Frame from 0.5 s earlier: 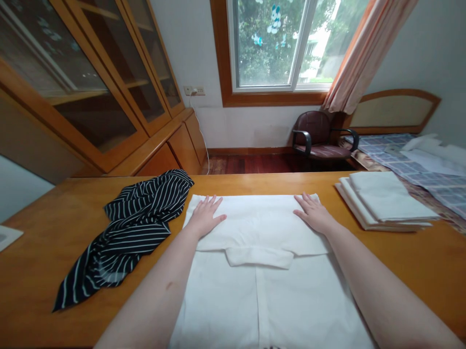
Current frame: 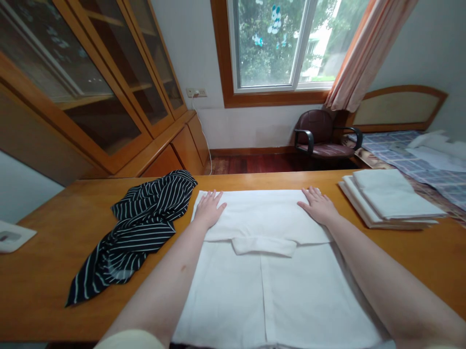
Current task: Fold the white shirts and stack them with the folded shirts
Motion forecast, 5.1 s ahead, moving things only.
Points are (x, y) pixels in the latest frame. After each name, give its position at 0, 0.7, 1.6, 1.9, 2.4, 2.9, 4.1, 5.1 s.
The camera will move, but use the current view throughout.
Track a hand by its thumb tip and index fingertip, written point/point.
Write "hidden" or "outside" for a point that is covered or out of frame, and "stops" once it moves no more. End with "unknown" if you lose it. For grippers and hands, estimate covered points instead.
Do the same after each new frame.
white collared shirt: (266, 260) (266, 251) stops
right hand: (299, 201)/(303, 189) (318, 184)/(318, 181) (318, 183)/(320, 182) (318, 184)/(321, 179) (321, 187)/(319, 179) (318, 186)/(315, 184) (321, 181)/(321, 181) (316, 183)/(317, 187)

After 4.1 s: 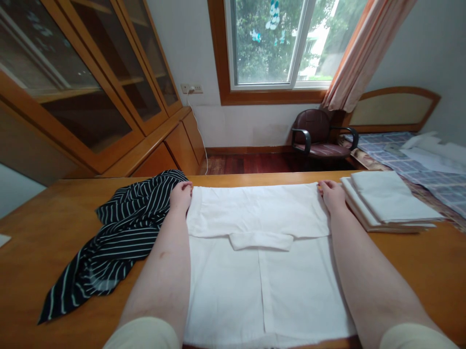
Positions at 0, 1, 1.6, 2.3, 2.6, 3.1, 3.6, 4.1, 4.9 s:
right hand: (319, 182)/(319, 182) (313, 184)/(315, 188) (313, 186)/(314, 189) (316, 186)/(315, 190) (314, 187)/(316, 191) (316, 186)/(315, 184) (320, 186)/(319, 185) (314, 187)/(317, 185) (313, 190)/(315, 181)

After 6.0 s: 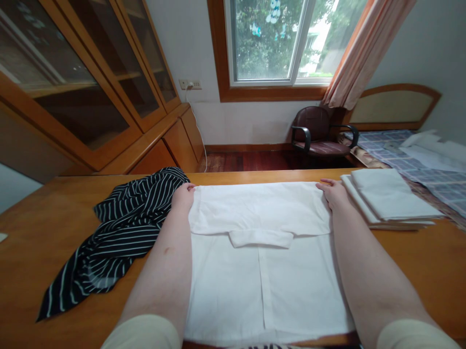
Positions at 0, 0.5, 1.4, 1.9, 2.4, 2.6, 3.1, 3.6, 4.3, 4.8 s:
left hand: (193, 189)/(195, 187) (193, 189)/(195, 187) (193, 189)/(194, 187) (227, 192)/(222, 182) unknown
right hand: (315, 184)/(320, 180) (319, 183)/(319, 180) (314, 189)/(319, 183) (314, 186)/(319, 186) (321, 200)/(329, 206) (323, 208)/(329, 216) unknown

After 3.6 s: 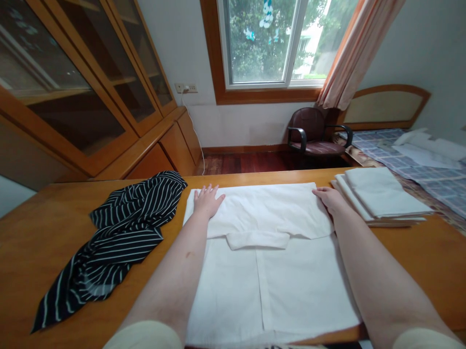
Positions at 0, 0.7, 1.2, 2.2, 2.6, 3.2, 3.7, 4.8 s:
right hand: (312, 191)/(314, 192) (317, 191)/(314, 188) (315, 190)/(319, 197) (317, 211)/(326, 218) (311, 195)/(315, 196) (294, 202)/(292, 191) (297, 198)/(306, 187) (292, 201)/(299, 189)

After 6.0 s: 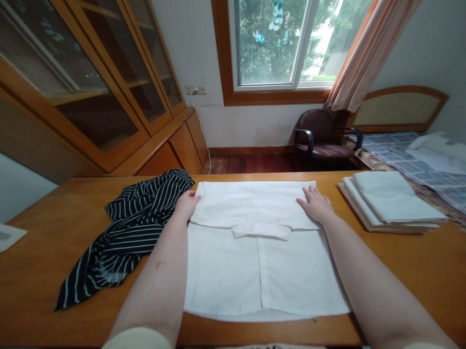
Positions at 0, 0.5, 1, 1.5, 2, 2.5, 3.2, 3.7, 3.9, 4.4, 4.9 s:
white collared shirt: (262, 241) (262, 241) (262, 241) (261, 241) (261, 240) (261, 239) (262, 218) (260, 231) (260, 221) (261, 210) (263, 213)
left hand: (200, 197)/(197, 193) (204, 200)/(206, 193) (201, 204)/(193, 204) (225, 197)/(220, 187) (214, 191)/(214, 181) (215, 191)/(211, 181) (199, 191)/(204, 182) (203, 235)/(213, 216) (211, 226)/(219, 208) (271, 263)/(273, 237) (276, 262)/(274, 236)

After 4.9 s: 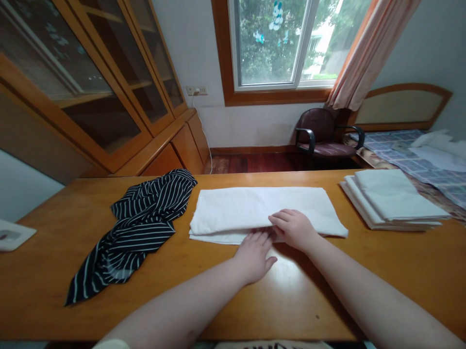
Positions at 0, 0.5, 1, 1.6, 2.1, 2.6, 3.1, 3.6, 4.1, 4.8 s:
left hand: (278, 259)/(276, 234) (275, 262)/(276, 238) (251, 239)/(259, 223) (248, 233)/(258, 225) (255, 243)/(260, 235) (248, 232)/(256, 223) (245, 229)/(255, 220) (247, 239)/(262, 226) (248, 238)/(253, 239) (243, 244)/(254, 241)
right hand: (275, 224)/(269, 221) (281, 233)/(278, 234) (273, 239)/(270, 238) (269, 270)/(263, 242) (270, 270)/(267, 246) (256, 278)/(252, 249) (252, 275)/(253, 237) (253, 272)/(255, 240) (281, 234)/(275, 234) (334, 219)/(337, 219)

